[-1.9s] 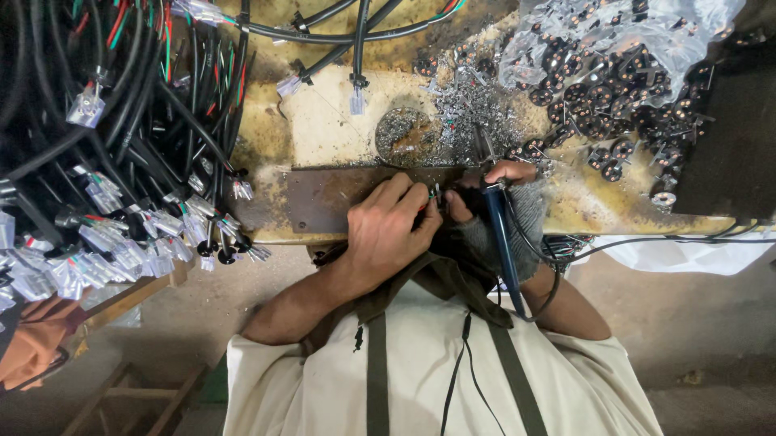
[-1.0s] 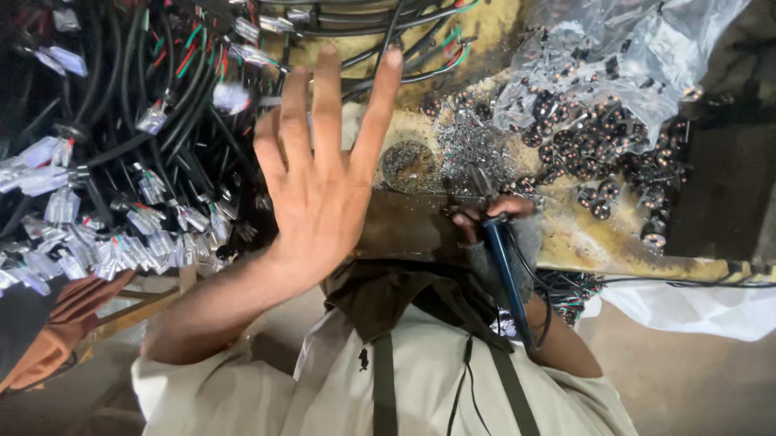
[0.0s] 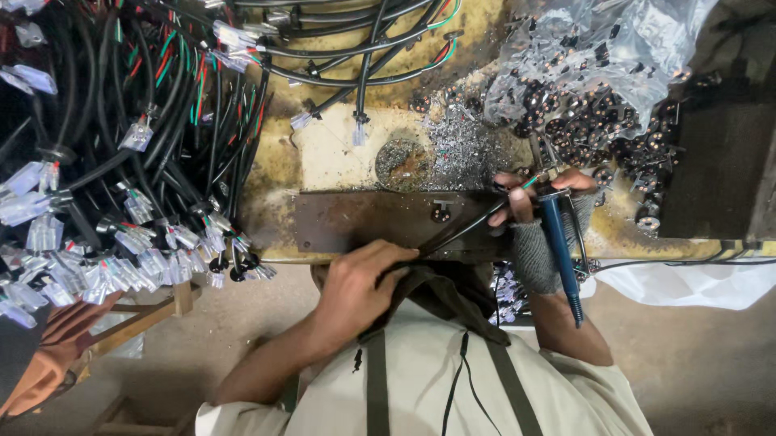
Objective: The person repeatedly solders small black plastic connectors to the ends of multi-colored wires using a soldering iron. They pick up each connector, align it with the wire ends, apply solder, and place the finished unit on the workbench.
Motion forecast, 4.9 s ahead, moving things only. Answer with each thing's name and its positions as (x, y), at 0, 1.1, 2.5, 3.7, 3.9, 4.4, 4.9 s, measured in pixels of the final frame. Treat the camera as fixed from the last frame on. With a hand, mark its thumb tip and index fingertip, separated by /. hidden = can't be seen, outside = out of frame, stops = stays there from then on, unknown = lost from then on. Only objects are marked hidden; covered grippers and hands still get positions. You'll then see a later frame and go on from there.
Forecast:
blue-handled soldering iron: (553, 226) (510, 238) (504, 262) (502, 253) (505, 257) (480, 261) (516, 286)
black cable with red and green wires: (458, 231) (437, 228) (423, 224) (418, 235) (380, 205) (406, 226) (422, 239)
left hand: (407, 266)/(413, 249) (436, 230)/(432, 228) (436, 227)/(429, 222) (425, 228)/(417, 223) (392, 201)/(385, 198) (418, 228)/(410, 225) (434, 241)/(426, 232)
right hand: (512, 192)/(545, 183) (464, 218)/(505, 202) (458, 240)/(464, 233) (446, 237)/(468, 229) (454, 230)/(489, 218) (438, 244)/(467, 225) (480, 261)/(499, 251)

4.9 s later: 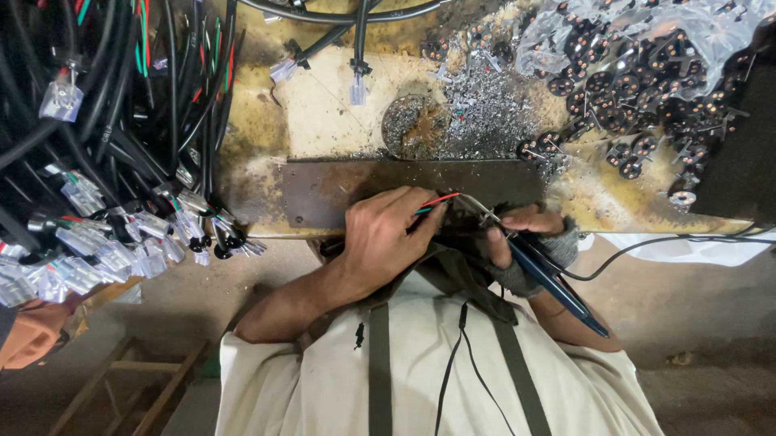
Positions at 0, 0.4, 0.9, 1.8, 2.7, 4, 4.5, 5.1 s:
blue-handled soldering iron: (526, 257) (522, 264) (513, 269) (519, 270) (512, 261) (504, 220) (503, 219) (491, 221)
black cable with red and green wires: (428, 206) (428, 204) (433, 202) (434, 203) (430, 194) (443, 188) (439, 198) (388, 163)
small round black connector: (449, 205) (449, 205) (449, 205) (449, 205) (449, 205) (450, 195) (458, 203) (426, 178)
left hand: (441, 208)/(432, 199) (438, 208)/(430, 201) (440, 205)/(428, 201) (441, 207)/(427, 201) (439, 203)/(427, 197) (440, 198)/(437, 185) (436, 208)/(433, 199) (403, 148)/(391, 156)
right hand: (488, 228)/(511, 218) (490, 235)/(513, 230) (486, 236)/(500, 232) (490, 235)/(506, 232) (491, 231)/(499, 232) (459, 191)/(467, 185) (453, 193)/(495, 182) (448, 196)/(458, 191)

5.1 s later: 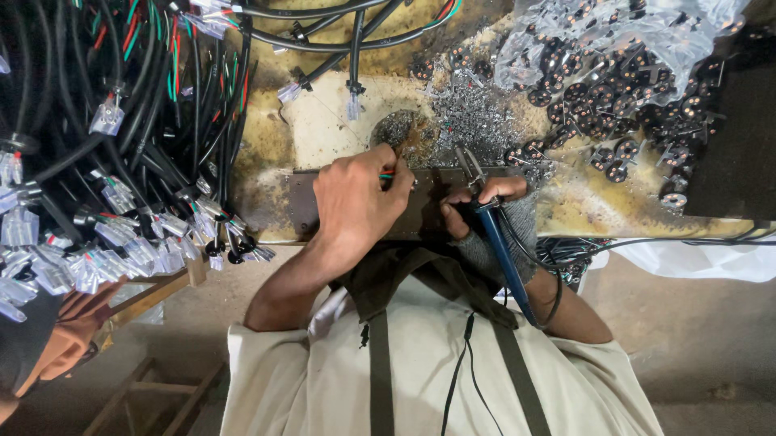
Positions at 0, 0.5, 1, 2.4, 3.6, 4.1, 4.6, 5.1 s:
blue-handled soldering iron: (492, 233) (485, 239) (475, 241) (499, 278) (511, 281) (511, 279) (516, 280) (520, 278)
black cable with red and green wires: (388, 177) (419, 200) (417, 218) (418, 214) stops
small round black connector: (411, 180) (426, 194) (427, 201) (433, 200) stops
left hand: (402, 162)/(391, 170) (417, 198)/(413, 196) (433, 225)/(434, 224) (432, 209)/(418, 209) stops
right hand: (450, 209)/(458, 204) (447, 217)/(467, 200) (446, 228)/(460, 217) (476, 239)/(484, 245) (487, 241)/(494, 243) (481, 245)/(493, 237) (486, 253)/(497, 242) (495, 247)/(501, 245)

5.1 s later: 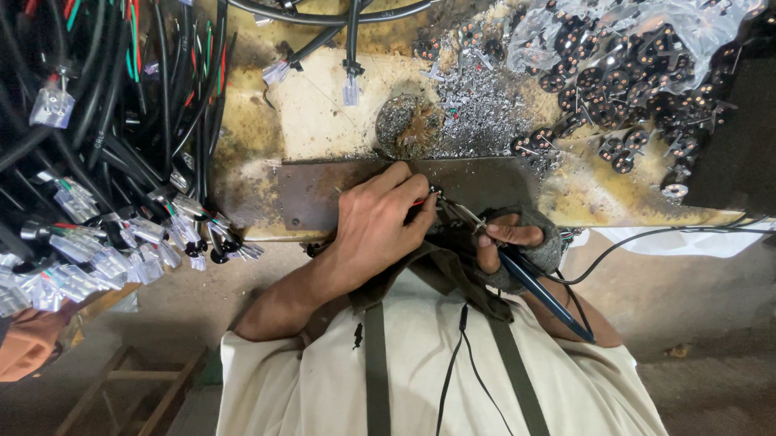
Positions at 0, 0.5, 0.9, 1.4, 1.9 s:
blue-handled soldering iron: (514, 265) (491, 255) (508, 245) (559, 184) (512, 230)
small round black connector: (520, 145) (520, 145) (520, 145) (528, 144) (497, 177)
right hand: (489, 234)/(495, 231) (471, 225)/(489, 227) (483, 226)/(509, 212) (539, 140)/(563, 147) (503, 194)/(506, 190)

